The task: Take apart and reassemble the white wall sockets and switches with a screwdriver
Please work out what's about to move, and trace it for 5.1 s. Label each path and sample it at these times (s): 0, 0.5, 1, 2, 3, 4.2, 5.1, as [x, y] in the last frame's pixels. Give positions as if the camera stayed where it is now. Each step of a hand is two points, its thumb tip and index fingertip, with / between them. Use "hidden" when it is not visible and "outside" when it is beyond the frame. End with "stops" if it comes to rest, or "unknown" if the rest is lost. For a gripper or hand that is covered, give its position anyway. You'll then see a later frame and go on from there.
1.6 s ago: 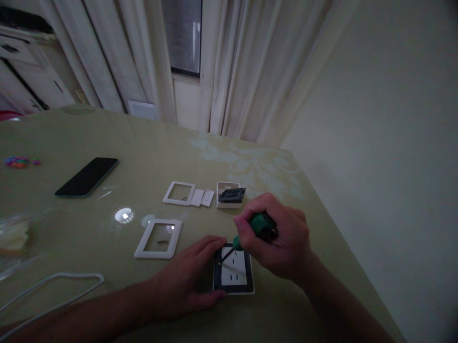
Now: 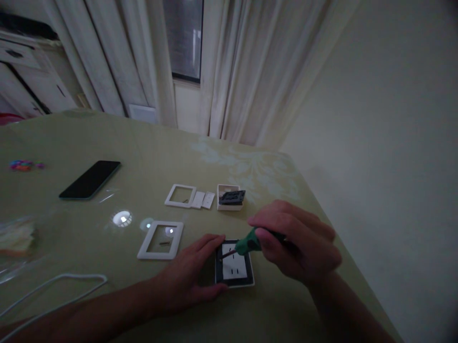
green-handled screwdriver: [247, 245] [243, 245] [243, 245] [237, 244] [238, 244] [246, 248] [247, 246]
right hand: [253, 231]/[248, 227] [245, 231]/[241, 229] [244, 230]/[241, 228] [244, 245]/[224, 216] [233, 250]/[221, 219] [232, 255]/[221, 218] [237, 245]/[221, 217]

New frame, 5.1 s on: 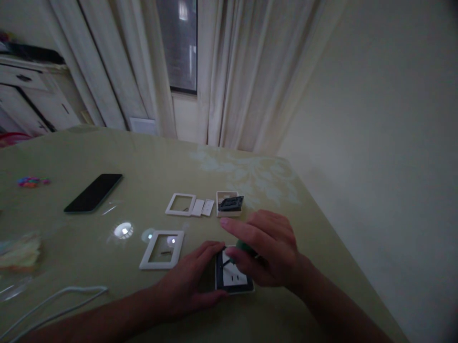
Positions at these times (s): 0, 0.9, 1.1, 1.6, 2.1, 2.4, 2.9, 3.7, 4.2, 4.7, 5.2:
green-handled screwdriver: [241, 249] [227, 250] [227, 242] [234, 246] [234, 244] [231, 252] [233, 248] [262, 219] [263, 213] [266, 213] [267, 214]
wall socket in white mounting box: [235, 270] [234, 272] [234, 271] [234, 271] [235, 270] [235, 273] [236, 272] [232, 280] [240, 279] stops
left hand: [223, 295]/[230, 250] [224, 294]/[232, 252] [222, 293]/[231, 252] [220, 292]/[229, 251] [221, 293]/[229, 251] [222, 292]/[230, 251] [220, 293]/[230, 250] [217, 285]/[219, 245] [162, 246]/[164, 253] [171, 242]/[174, 248] [234, 249]/[235, 253]
right hand: [233, 249]/[217, 223] [229, 261]/[212, 230] [231, 251]/[216, 216] [235, 255]/[219, 224] [237, 252]/[225, 217] [235, 269]/[222, 233] [234, 250]/[220, 223] [283, 203]/[285, 208] [281, 211]/[283, 217] [285, 210]/[286, 218] [285, 210]/[286, 218]

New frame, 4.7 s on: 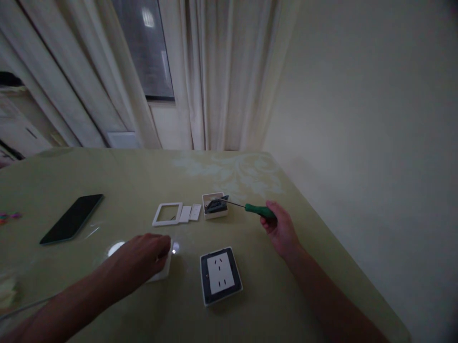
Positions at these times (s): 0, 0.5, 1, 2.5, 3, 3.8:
left hand: [160, 253]/[165, 259] [222, 247]/[224, 251] [227, 259]/[233, 262] [230, 267]/[233, 273] [230, 264]/[231, 272] [235, 305]/[238, 264]

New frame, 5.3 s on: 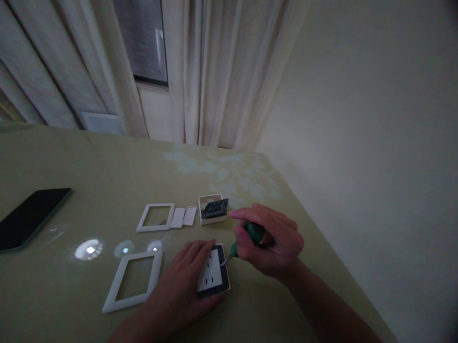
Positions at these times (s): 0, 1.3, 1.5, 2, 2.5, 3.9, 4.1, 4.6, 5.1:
green-handled screwdriver: [237, 248] [233, 250] [235, 247] [236, 243] [238, 235] [234, 249] [232, 255] [236, 252] [232, 253]
right hand: [235, 228]/[228, 217] [228, 233]/[224, 224] [230, 226]/[229, 219] [234, 218]/[232, 212] [239, 203]/[237, 198] [241, 232]/[235, 222] [240, 243]/[232, 232] [244, 239]/[239, 225] [241, 241]/[233, 233]

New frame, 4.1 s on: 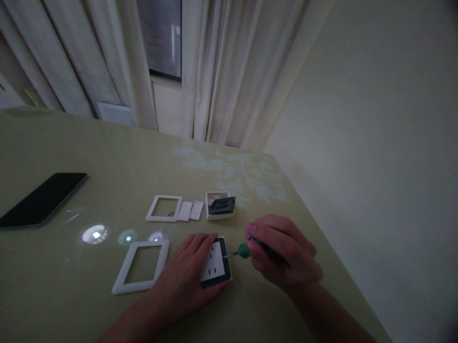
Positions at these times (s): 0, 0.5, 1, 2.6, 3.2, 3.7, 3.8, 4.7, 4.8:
green-handled screwdriver: [245, 251] [250, 248] [245, 249] [274, 294] [261, 240] [252, 288] [251, 289] [226, 262] [227, 258]
wall socket in white mounting box: [215, 263] [215, 263] [215, 263] [215, 258] [198, 246] [204, 251] [205, 251] [207, 259] [206, 259]
left hand: [220, 278]/[222, 239] [220, 279]/[221, 239] [220, 279]/[222, 240] [219, 271]/[219, 229] [183, 226]/[205, 223] [193, 232]/[208, 227] [193, 232]/[209, 227] [196, 233]/[209, 243] [195, 233]/[205, 245]
right hand: [252, 240]/[247, 228] [256, 236]/[254, 222] [254, 239]/[247, 229] [301, 303]/[311, 305] [270, 210]/[266, 210] [230, 235]/[220, 232] [228, 240]/[221, 228] [308, 227]/[289, 270] [283, 212]/[274, 258]

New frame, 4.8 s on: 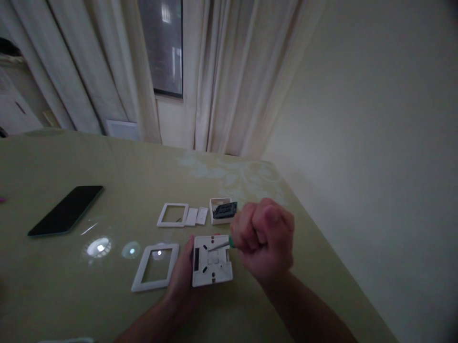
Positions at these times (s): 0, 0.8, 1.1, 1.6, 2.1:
green-handled screwdriver: [232, 242] [251, 235] [268, 233] [239, 253] [251, 272]
wall socket in white mounting box: [213, 260] [209, 255] [208, 253] [211, 253] [224, 238]
right hand: [269, 205]/[267, 243] [282, 207]/[283, 215] [277, 201]/[277, 198] [213, 284]/[221, 223] [236, 252]/[232, 224]

